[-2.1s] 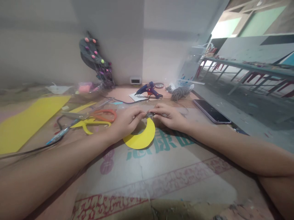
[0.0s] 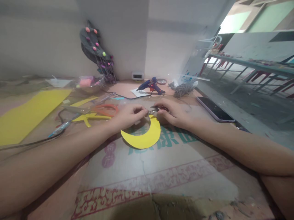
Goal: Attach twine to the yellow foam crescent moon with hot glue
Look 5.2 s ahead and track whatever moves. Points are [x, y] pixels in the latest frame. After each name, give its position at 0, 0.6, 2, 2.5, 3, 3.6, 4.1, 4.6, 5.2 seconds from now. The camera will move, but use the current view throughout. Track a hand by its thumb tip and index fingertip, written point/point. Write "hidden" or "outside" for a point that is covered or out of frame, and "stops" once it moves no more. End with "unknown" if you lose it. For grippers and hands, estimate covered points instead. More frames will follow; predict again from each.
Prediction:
right hand: [158, 111]/[154, 108] [156, 114]/[153, 113] [157, 114]/[154, 111] [157, 114]/[154, 113] stops

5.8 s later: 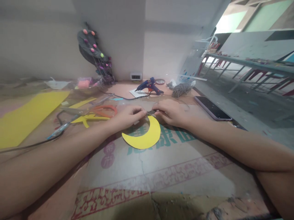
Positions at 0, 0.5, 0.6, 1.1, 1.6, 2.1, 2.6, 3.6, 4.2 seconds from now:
yellow foam crescent moon: [148, 141] [148, 141] [147, 141] [147, 141] [148, 141] [147, 134] [148, 134] [155, 138] [147, 136]
small metal snips: [153, 112] [152, 113] [152, 113] [152, 114] [152, 112] [158, 115] [158, 114] [160, 112] [160, 114]
left hand: [148, 112]/[145, 121] [149, 112]/[146, 121] [149, 112]/[146, 121] [148, 113]/[144, 120] [149, 112]/[145, 120] [146, 108]/[144, 114] [148, 112]/[147, 114] [147, 113]/[147, 117] [146, 108]/[143, 116]
right hand: [155, 113]/[152, 111] [154, 115]/[152, 113] [154, 115]/[152, 113] [154, 114]/[152, 113] [155, 113]/[152, 110] [151, 118]/[154, 119] [151, 118]/[155, 120] [152, 115]/[158, 118] [154, 117]/[156, 120]

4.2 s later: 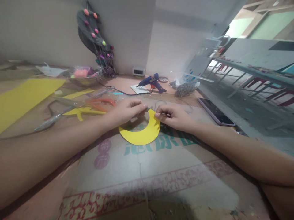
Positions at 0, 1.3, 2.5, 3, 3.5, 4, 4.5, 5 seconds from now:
yellow foam crescent moon: [147, 136] [143, 144] stops
small metal snips: [163, 114] [155, 115] stops
left hand: [148, 105]/[144, 114] [152, 114]/[145, 121] stops
right hand: [155, 116]/[158, 119] [157, 117]/[153, 113] [156, 116]/[153, 114] [157, 116]/[153, 113] stops

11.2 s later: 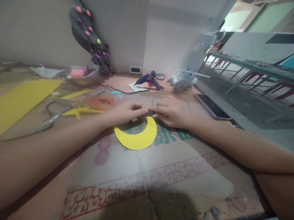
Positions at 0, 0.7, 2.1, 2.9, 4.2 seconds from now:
yellow foam crescent moon: [141, 141] [141, 141] [145, 133] [144, 133] [143, 136]
small metal snips: [152, 113] [152, 112] [158, 110] [157, 110] [157, 113]
left hand: [150, 111]/[144, 119] [149, 111]/[144, 118] [148, 108]/[146, 114] [146, 106]/[142, 113] [147, 107]/[143, 114]
right hand: [154, 115]/[150, 111] [155, 113]/[151, 111] [151, 113]/[154, 117] stops

